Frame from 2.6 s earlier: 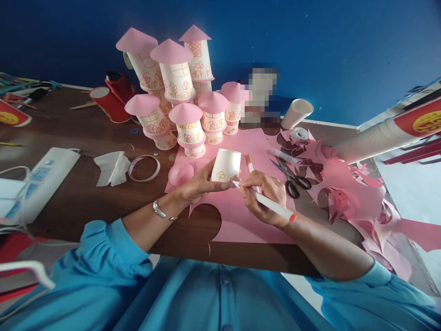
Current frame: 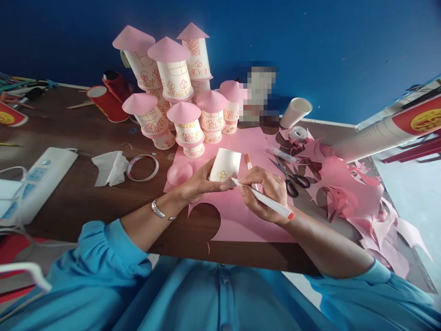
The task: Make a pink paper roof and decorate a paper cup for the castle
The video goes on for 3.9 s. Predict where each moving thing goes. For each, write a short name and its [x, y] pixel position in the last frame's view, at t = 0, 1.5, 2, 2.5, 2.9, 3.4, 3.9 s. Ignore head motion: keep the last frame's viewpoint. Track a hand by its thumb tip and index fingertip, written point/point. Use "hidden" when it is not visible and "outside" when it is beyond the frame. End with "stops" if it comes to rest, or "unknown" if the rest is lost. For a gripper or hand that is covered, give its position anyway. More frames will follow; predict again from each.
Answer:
white marker with red end: [264, 199] [265, 198] [265, 198] [266, 198] [265, 199] [265, 200] [272, 185]
left hand: [229, 188]/[232, 166] [227, 186]/[231, 166] [227, 186]/[231, 166] [226, 186]/[230, 165] [226, 185]/[230, 165] [228, 185]/[231, 165] [223, 174]/[232, 153]
right hand: [241, 185]/[241, 187] [244, 182]/[244, 186] [243, 184]/[243, 188] [245, 183]/[244, 187] [244, 183]/[243, 187] [242, 186]/[242, 189] [251, 175]/[253, 169]

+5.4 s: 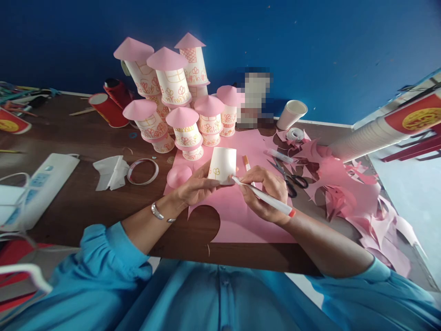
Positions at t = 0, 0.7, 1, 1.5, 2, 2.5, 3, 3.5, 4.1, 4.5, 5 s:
left hand: [222, 183]/[230, 159] [223, 184]/[229, 167] [222, 184]/[229, 165] [223, 183]/[232, 159] [225, 184]/[233, 159] [224, 185]/[232, 162] [224, 186]/[233, 163] [225, 186]/[230, 169] [223, 185]/[232, 161] [223, 185]/[228, 171] [222, 184]/[228, 168]

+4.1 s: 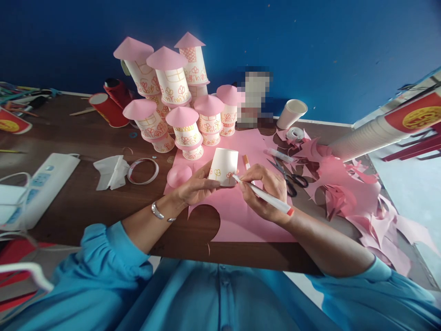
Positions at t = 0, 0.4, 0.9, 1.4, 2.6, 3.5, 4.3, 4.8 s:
left hand: [223, 184]/[232, 160] [223, 184]/[228, 170] [222, 183]/[228, 168] [222, 183]/[230, 162] [224, 184]/[230, 159] [223, 182]/[229, 163] [224, 184]/[232, 160] [224, 185]/[231, 160]
right hand: [243, 182]/[242, 184] [242, 183]/[242, 185] [244, 181]/[243, 184] [243, 183]/[242, 187] [243, 179]/[244, 174] [244, 183]/[245, 182] [239, 185]/[239, 187] [239, 184]/[239, 187]

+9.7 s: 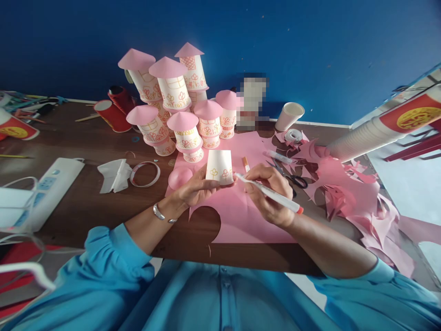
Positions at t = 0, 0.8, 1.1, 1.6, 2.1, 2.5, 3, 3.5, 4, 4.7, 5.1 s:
white marker with red end: [270, 193] [261, 191] [264, 190] [258, 202] stops
right hand: [245, 183]/[246, 182] [241, 185]/[241, 176] [245, 182]/[246, 179] [239, 190]/[238, 193] stops

